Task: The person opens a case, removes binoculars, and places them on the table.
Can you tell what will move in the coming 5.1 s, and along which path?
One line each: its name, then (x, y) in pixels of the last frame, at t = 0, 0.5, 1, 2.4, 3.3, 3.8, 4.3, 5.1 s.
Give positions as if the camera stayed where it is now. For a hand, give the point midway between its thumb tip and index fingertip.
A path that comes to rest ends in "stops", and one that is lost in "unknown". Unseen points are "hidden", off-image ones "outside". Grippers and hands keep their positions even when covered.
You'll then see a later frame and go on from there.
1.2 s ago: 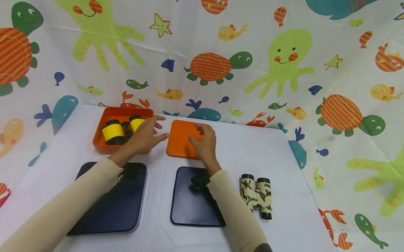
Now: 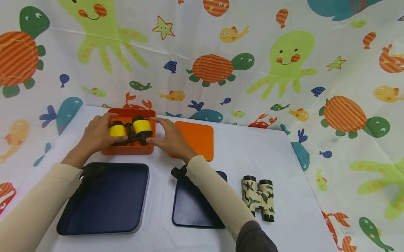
yellow and black binoculars: (130, 131) (130, 131) (130, 131) (131, 131) (134, 126) (147, 129) (162, 132) (183, 137)
left hand: (116, 126) (116, 129) (116, 128) (115, 129) (118, 123) (132, 127) (149, 129) (171, 135)
right hand: (143, 129) (135, 126) (130, 128) (132, 127) (137, 121) (151, 124) (166, 128) (187, 135)

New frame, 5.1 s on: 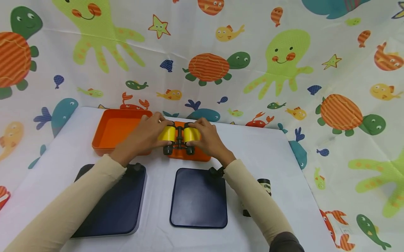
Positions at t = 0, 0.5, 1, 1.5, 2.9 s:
yellow and black binoculars: (179, 137) (191, 140) (202, 141) (211, 144) (234, 148)
left hand: (168, 134) (180, 137) (192, 138) (202, 140) (226, 143)
right hand: (183, 134) (194, 137) (205, 140) (215, 142) (239, 146)

